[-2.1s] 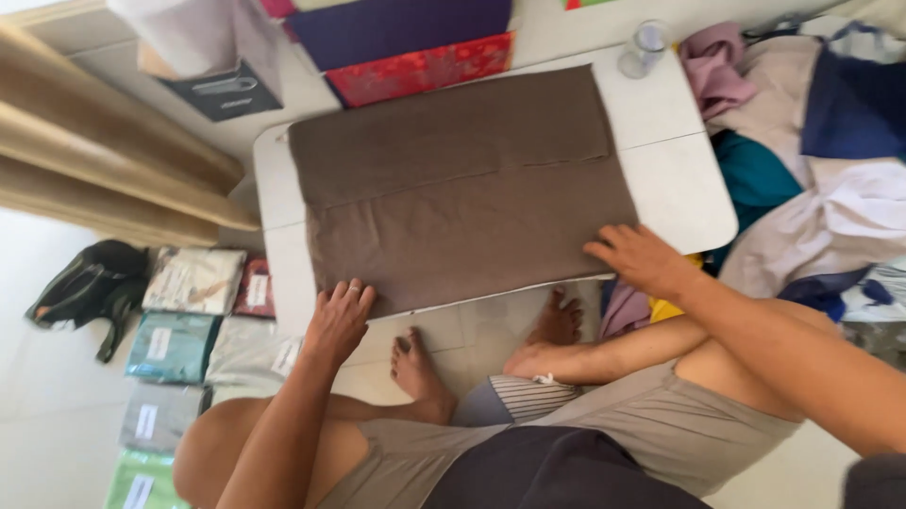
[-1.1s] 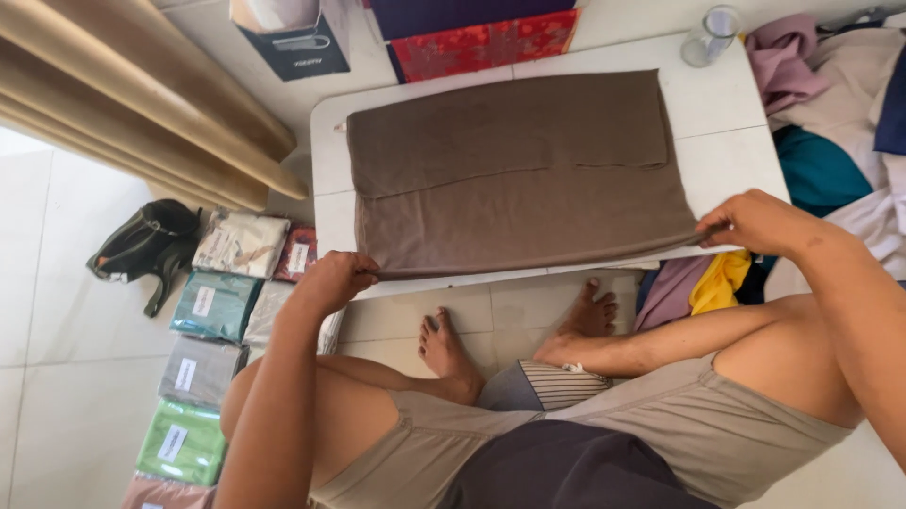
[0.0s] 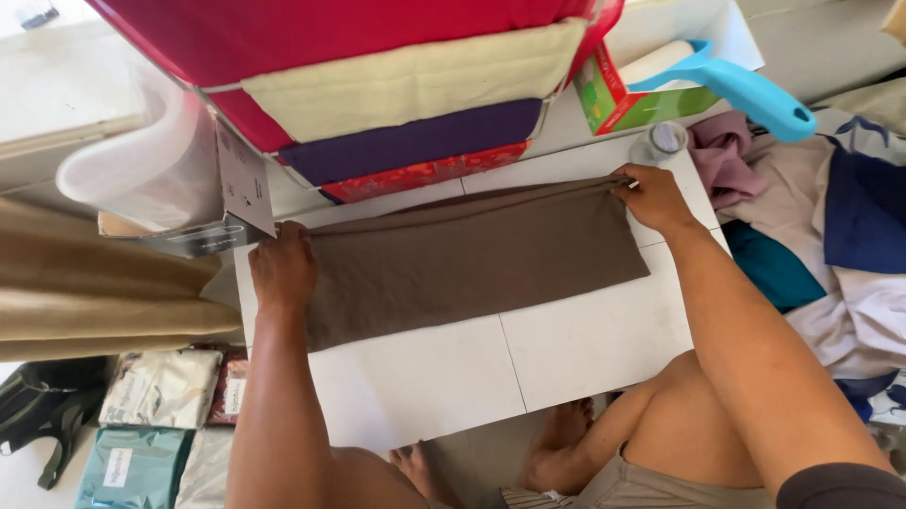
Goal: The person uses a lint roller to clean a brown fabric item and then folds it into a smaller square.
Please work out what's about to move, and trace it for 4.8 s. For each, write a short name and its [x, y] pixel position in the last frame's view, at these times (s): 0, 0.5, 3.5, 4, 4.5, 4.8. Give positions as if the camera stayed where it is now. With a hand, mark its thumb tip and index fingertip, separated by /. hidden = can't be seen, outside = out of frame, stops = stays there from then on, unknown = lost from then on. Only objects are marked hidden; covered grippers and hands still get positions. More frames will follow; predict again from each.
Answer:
brown fabric: [467, 262] [480, 257] [465, 280] stops
blue-handled lint roller: [705, 76] [705, 76] [553, 220] [479, 250] [593, 190] [608, 242]
left hand: [305, 242]/[301, 240] [321, 256]/[320, 240] unknown
right hand: [621, 189]/[612, 182] [600, 185]/[616, 177] [593, 239]/[568, 221] [518, 257]/[495, 247] [633, 207]/[619, 193] [643, 251]/[644, 241]

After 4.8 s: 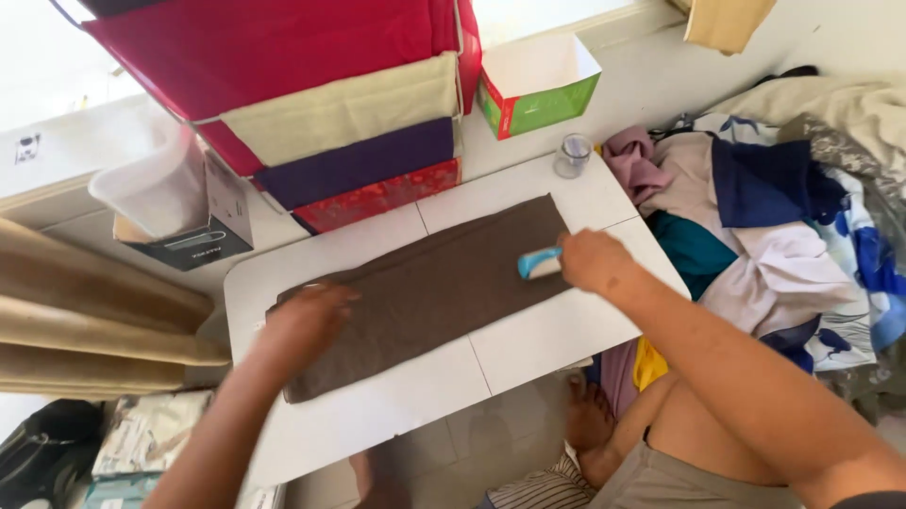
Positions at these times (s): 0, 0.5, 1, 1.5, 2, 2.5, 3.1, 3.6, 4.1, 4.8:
blue-handled lint roller: [546, 262] [534, 247] [538, 213] [537, 240] [459, 301] [545, 267] [425, 304] [368, 319] [310, 335] [320, 315]
left hand: [342, 317]/[343, 296] [402, 337]/[399, 290] [402, 335]/[398, 289] [401, 335]/[398, 288] [394, 352]/[377, 294] [378, 355]/[368, 298] [314, 326]/[316, 308] [296, 383]/[295, 306] [268, 346]/[275, 299] [255, 332]/[260, 289]
right hand: [564, 256]/[566, 250] [547, 238]/[551, 237] [551, 234]/[549, 220] [555, 240]/[555, 233] [495, 295]/[476, 293] [579, 259]/[551, 259] [459, 299]/[441, 299] [387, 311]/[372, 316] [335, 327]/[319, 330] [350, 310]/[333, 309]

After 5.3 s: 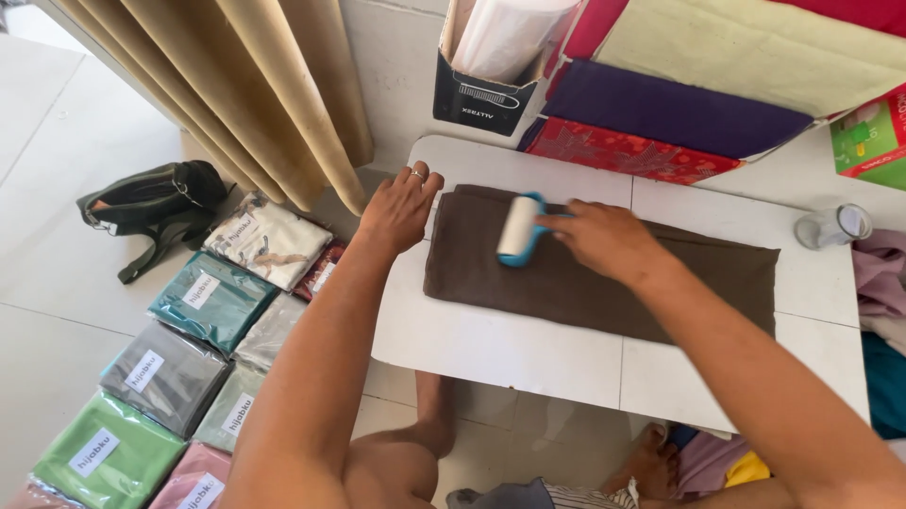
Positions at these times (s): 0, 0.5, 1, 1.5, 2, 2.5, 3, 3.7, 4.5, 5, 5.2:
brown fabric: [602, 267] [602, 267] [602, 267] [602, 267] [602, 267] [602, 267] [602, 267] [604, 293] [671, 247] [635, 322] [635, 322]
blue-handled lint roller: [529, 229] [504, 212] [676, 251] [788, 293] [735, 286] [812, 304] outside outside stops
left hand: [411, 204]/[427, 190] [434, 242]/[450, 217] [433, 256]/[456, 211] [452, 236]/[461, 208] [478, 260]/[483, 221] [484, 232]/[501, 212] [526, 240]/[545, 216] [485, 234]/[501, 202] [487, 254]/[490, 258] [510, 301]/[503, 291] [525, 311]/[528, 260]
right hand: [561, 236]/[542, 225] [544, 231]/[521, 210] [721, 263]/[696, 247] [833, 321]/[815, 296] [776, 301]/[765, 287] [894, 330]/[866, 309] outside [714, 289]/[718, 252] [831, 316]/[821, 294] [753, 346]/[762, 332] [711, 336]/[718, 291]

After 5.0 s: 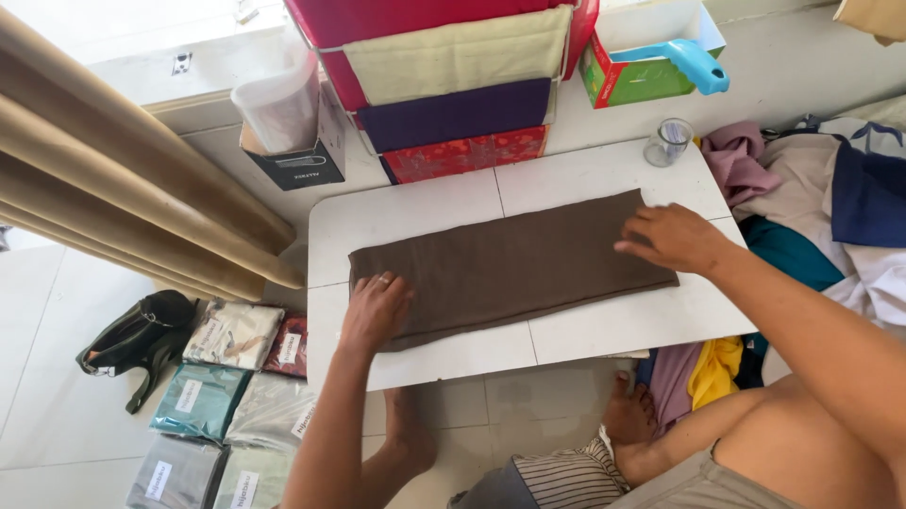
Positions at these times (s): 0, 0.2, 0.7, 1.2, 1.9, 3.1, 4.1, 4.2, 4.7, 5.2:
blue-handled lint roller: [674, 57] [674, 57] [674, 57] [674, 57] [647, 8] [645, 219] [634, 204] [634, 230] [652, 277] [530, 266]
left hand: [411, 299]/[403, 294] [432, 303]/[420, 263] [446, 318]/[415, 264] [433, 304]/[406, 253] [452, 260]/[451, 227] [433, 321]/[427, 264] [429, 323]/[414, 276] [430, 322]/[414, 277] [426, 317]/[411, 276] [417, 332]/[410, 278]
right hand: [619, 256]/[631, 242] [591, 262]/[582, 225] [600, 283]/[590, 228] [586, 227]/[575, 189] [699, 71]/[712, 8] [667, 209]/[646, 202] [652, 223]/[649, 206] [659, 235]/[658, 224] [676, 254]/[682, 259] [564, 264]/[546, 254]

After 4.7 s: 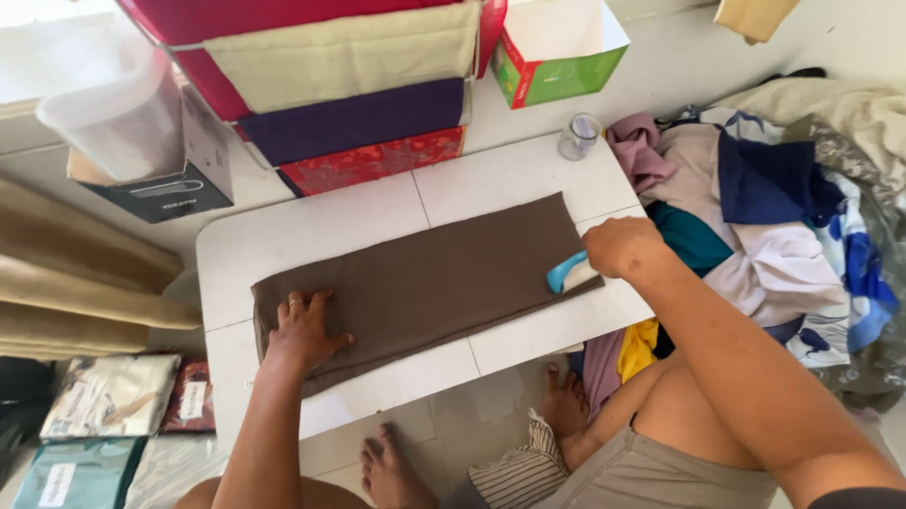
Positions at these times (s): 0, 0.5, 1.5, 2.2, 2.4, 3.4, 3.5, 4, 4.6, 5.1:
blue-handled lint roller: [575, 271] [455, 273] [584, 239] [560, 266] [596, 253] [301, 332] [342, 319] [284, 334] [462, 277] [405, 248]
left hand: [347, 341]/[326, 296] [339, 359]/[324, 299] [338, 362]/[326, 299] [336, 363]/[324, 301] [332, 365]/[318, 310] [277, 311]/[265, 287] [273, 312]/[265, 288] [264, 319]/[268, 295] [287, 337]/[287, 304] [268, 328]/[270, 309]
right hand: [595, 249]/[600, 252] [490, 269]/[471, 261] [610, 234]/[586, 222] [594, 269]/[568, 254] [627, 253]/[601, 238] [332, 325]/[320, 319] [347, 317]/[339, 312] [313, 331]/[300, 323] [492, 279]/[467, 269] [423, 241]/[409, 235]

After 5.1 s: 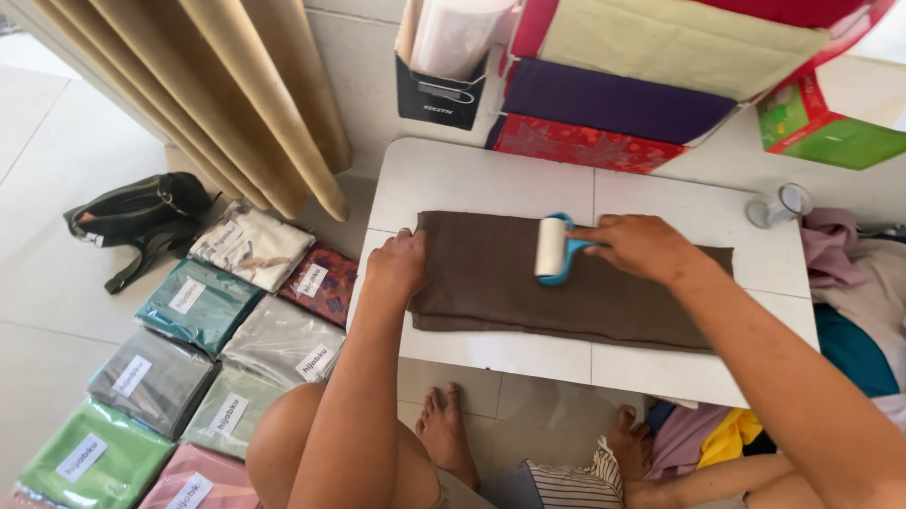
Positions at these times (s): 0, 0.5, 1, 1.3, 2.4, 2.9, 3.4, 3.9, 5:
blue-handled lint roller: [561, 249] [459, 236] [472, 234] [599, 250] [720, 292] [634, 286] [734, 314] [610, 318] [466, 286]
left hand: [411, 262]/[417, 246] [406, 244]/[413, 221] [421, 259]/[425, 242] [423, 284]/[426, 251] [443, 300]/[436, 278] [423, 316]/[431, 276] [424, 315]/[431, 275] [415, 314]/[421, 299] [401, 259]/[416, 243]
right hand: [589, 251]/[573, 238] [479, 233]/[463, 224] [504, 244]/[486, 225] [637, 261]/[616, 244] [745, 306]/[746, 297] [673, 304]/[658, 284] [771, 330]/[745, 305] [648, 335]/[626, 317] [489, 290]/[476, 285]

